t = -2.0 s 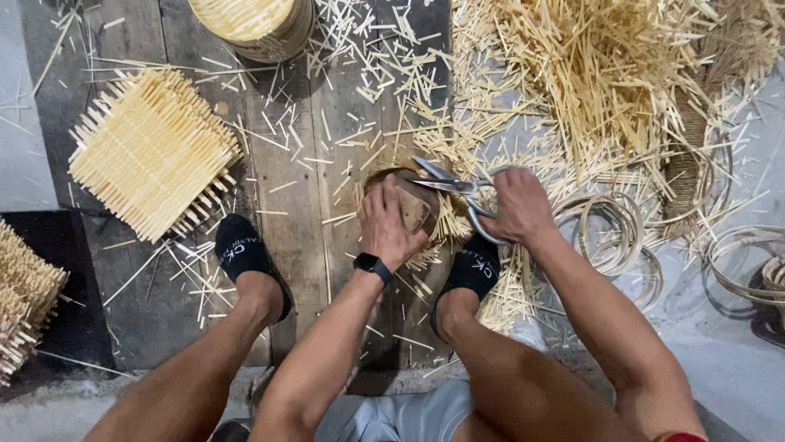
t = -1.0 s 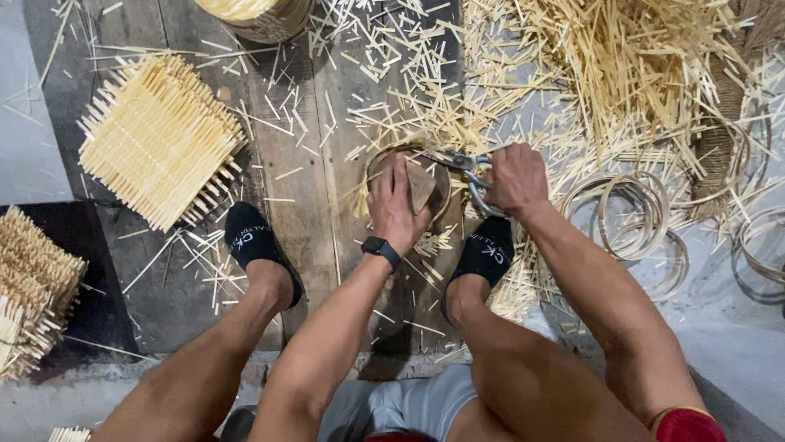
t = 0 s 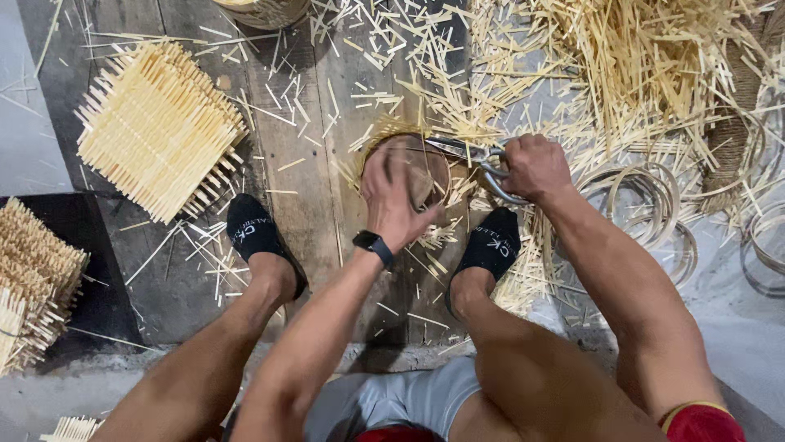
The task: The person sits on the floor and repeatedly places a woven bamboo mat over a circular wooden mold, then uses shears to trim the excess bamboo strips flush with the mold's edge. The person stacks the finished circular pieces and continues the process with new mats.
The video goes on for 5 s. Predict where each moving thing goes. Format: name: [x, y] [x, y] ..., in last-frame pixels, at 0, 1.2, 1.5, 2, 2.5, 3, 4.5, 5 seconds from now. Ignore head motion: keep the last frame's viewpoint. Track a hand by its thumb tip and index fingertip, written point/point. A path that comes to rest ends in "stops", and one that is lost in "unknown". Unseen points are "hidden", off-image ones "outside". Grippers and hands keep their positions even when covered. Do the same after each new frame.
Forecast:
large metal shears: [476, 155] [471, 154] [473, 153] [468, 152] [558, 116] [563, 110] stops
round wooden mold: [408, 176] [414, 179] [414, 184] [414, 181] [414, 184] [433, 195] [432, 170] [441, 172]
round woven bamboo tray: [408, 173] [414, 179] [414, 184] [414, 181] [414, 184] [433, 195] [431, 172] [434, 160]
left hand: [431, 211]/[405, 146] [418, 207]/[410, 145] [430, 218]/[432, 158] [426, 219]/[443, 175] [389, 148]/[380, 141] [427, 147]/[422, 143] [413, 197]/[418, 195] [414, 186]/[405, 173]
right hand: [501, 169]/[517, 154] [505, 167]/[517, 154] [494, 172]/[519, 153] [493, 171]/[514, 148] [543, 141]/[556, 135] [464, 172]/[470, 173] [466, 191]/[465, 199] [473, 169]/[476, 157]

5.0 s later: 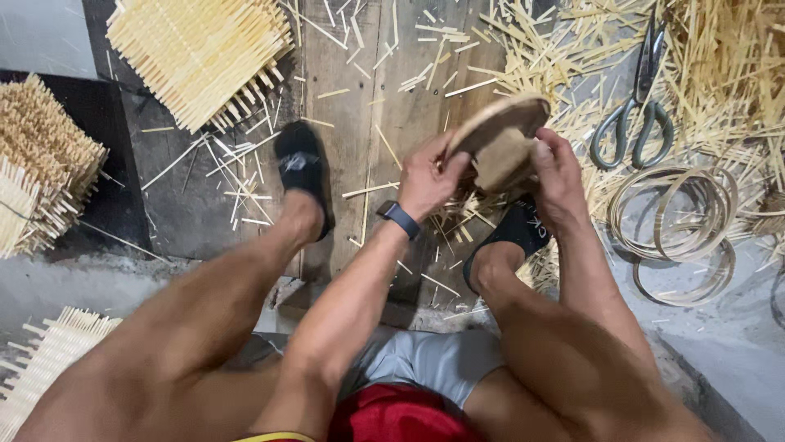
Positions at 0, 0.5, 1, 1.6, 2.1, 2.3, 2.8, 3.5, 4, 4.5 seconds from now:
round wooden mold: [498, 145] [494, 148] [545, 175] [520, 184] [522, 184] [512, 167] [466, 116] [466, 116] hidden hidden
round woven bamboo tray: [495, 130] [486, 139] [429, 117] outside outside outside stops
woven bamboo mat: [199, 44] [199, 44] [199, 44] [199, 44] [199, 44] [199, 44] [199, 44] [354, 48] [468, 119] [443, 127]
left hand: [465, 155]/[456, 138] [453, 114]/[454, 117] [442, 150]/[422, 109] outside outside [427, 25]/outside [317, 68]/[299, 29] [354, 102]/[364, 93] [417, 122]/[390, 96] [397, 134]/[389, 120]
right hand: [533, 148]/[535, 136] [490, 169]/[513, 143] [569, 188]/[552, 166] [545, 196]/[531, 177] [545, 196]/[533, 170] [545, 174]/[528, 144] [507, 139]/[497, 139] [553, 133]/[524, 137] [509, 139]/[516, 127] [531, 157]/[552, 143]

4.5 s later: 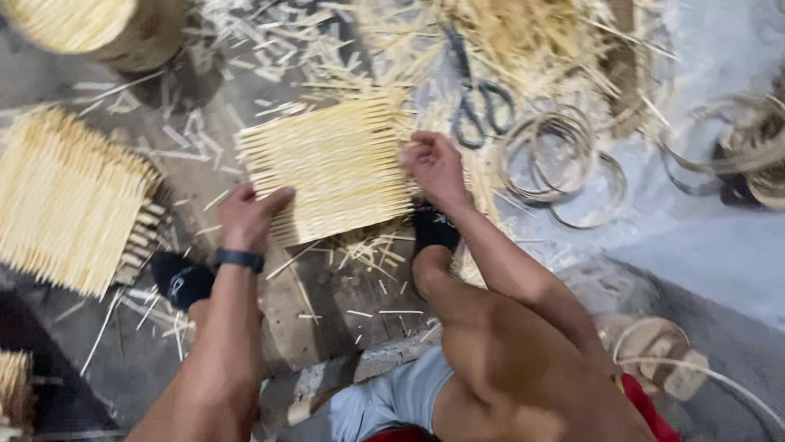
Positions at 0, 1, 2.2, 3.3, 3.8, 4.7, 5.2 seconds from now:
woven bamboo mat: [329, 168] [312, 175] [312, 175] [312, 175] [312, 175] [318, 141] [308, 157]
thin bamboo ring: hidden [439, 292] [320, 193] [329, 158] [331, 159] [339, 158] [335, 166]
left hand: [287, 194]/[276, 185] [314, 174]/[349, 228] [227, 143]/[239, 163] [278, 161]/[269, 156] [280, 161]/[272, 160] [314, 114]/[314, 106] [311, 108]/[311, 115]
right hand: [407, 158]/[418, 138] [371, 236]/[390, 217] [381, 105]/[356, 143] [374, 141]/[378, 130] [373, 142]/[376, 130] [331, 213]/[313, 161] [328, 110]/[344, 119]

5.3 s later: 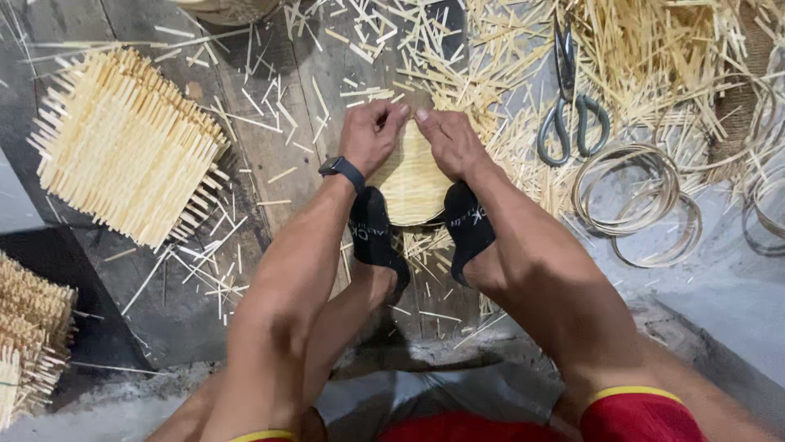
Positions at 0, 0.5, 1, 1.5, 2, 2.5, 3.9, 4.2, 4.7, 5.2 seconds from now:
large metal shears: [569, 102] [569, 102] [558, 82] [549, 140] [482, 178] [485, 155] [482, 133] [482, 135] [480, 134] [475, 136]
woven bamboo mat: [412, 172] [444, 143] [416, 170] [411, 164] [406, 159] [420, 170] [419, 164] [416, 161] [418, 164] [417, 168]
left hand: [402, 108]/[396, 117] [410, 156]/[411, 135] [424, 187]/[366, 147] [418, 183]/[396, 120] [419, 176]/[386, 127] [431, 193]/[417, 140] [437, 184]/[411, 134] [426, 192]/[406, 127] [415, 202]/[432, 137] [439, 196]/[428, 141]
right hand: [421, 112]/[430, 133] [632, 114]/[653, 103] [541, 136]/[574, 110] [530, 172]/[536, 162] [469, 206]/[480, 213] [509, 173]/[528, 159] [503, 153]/[528, 132] [506, 151]/[523, 129] [500, 151]/[526, 131] [492, 154]/[517, 126]

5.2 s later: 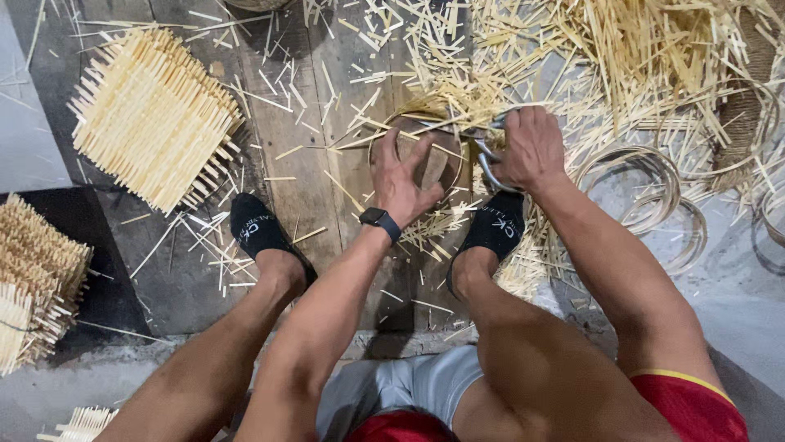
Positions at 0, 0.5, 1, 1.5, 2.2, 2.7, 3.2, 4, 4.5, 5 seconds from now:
large metal shears: [478, 135] [476, 137] [490, 133] [567, 95] stops
round wooden mold: [417, 157] [411, 162] [412, 161] [423, 172] [421, 172] [423, 159] [417, 153] [475, 195] [465, 195] [465, 196]
woven bamboo mat: [417, 156] [412, 162] [413, 160] [425, 170] [424, 172] [426, 163] [419, 156] [382, 149] [329, 9] outside
left hand: [439, 189]/[431, 135] [433, 196]/[441, 151] [418, 194]/[435, 143] [412, 126]/[407, 123] [380, 154]/[373, 149] [388, 164]/[385, 154] [395, 181]/[399, 178] [369, 141]/[350, 120] [327, 90]/[340, 70] outside
right hand: [495, 156]/[521, 130] [501, 153]/[520, 134] [509, 152]/[525, 142] [477, 157]/[482, 148] [462, 176]/[473, 178] [467, 178]/[466, 176] [456, 184]/[464, 175] [508, 195]/[478, 174] [492, 197]/[475, 169] [489, 195]/[475, 172]

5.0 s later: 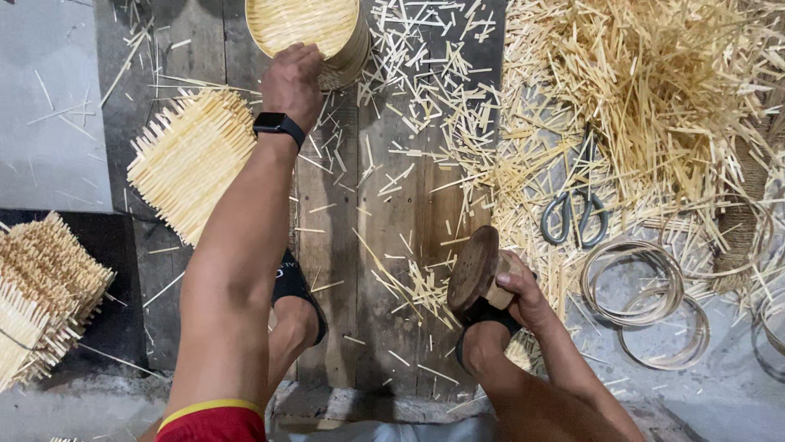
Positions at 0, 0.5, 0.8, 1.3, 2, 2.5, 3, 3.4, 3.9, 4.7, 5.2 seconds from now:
round wooden mold: [478, 273] [450, 229] [433, 211] [433, 209] hidden hidden hidden hidden hidden hidden hidden
woven bamboo mat: [303, 17] [303, 35] stops
woven bamboo mat: [194, 162] [194, 162] [194, 162] [204, 158] [412, 222] [430, 232] [444, 250] [448, 263] stops
thin bamboo ring: [714, 236] [714, 236] [714, 236] [714, 236] [714, 236] [714, 236] [714, 236] [714, 236] [757, 276] [457, 351] [444, 222]
left hand: [308, 65]/[321, 53] [422, 204]/[420, 194] [309, 182]/[295, 155] [250, 198]/[226, 171] [396, 253]/[412, 239] [386, 223]/[380, 214] [363, 227]/[340, 204] [312, 216]/[289, 199] [391, 223]/[382, 202] [388, 244]/[402, 322] [359, 189]/[372, 208]
right hand: [503, 277]/[490, 251] [495, 217]/[467, 217] [470, 233]/[465, 241] [484, 242]/[475, 245] [508, 225]/[479, 225] [465, 227]/[473, 220] [545, 245]/[566, 240] [632, 279]/[643, 283] [717, 294]/[716, 295] [421, 357]/[434, 340] [562, 214]/[515, 223]

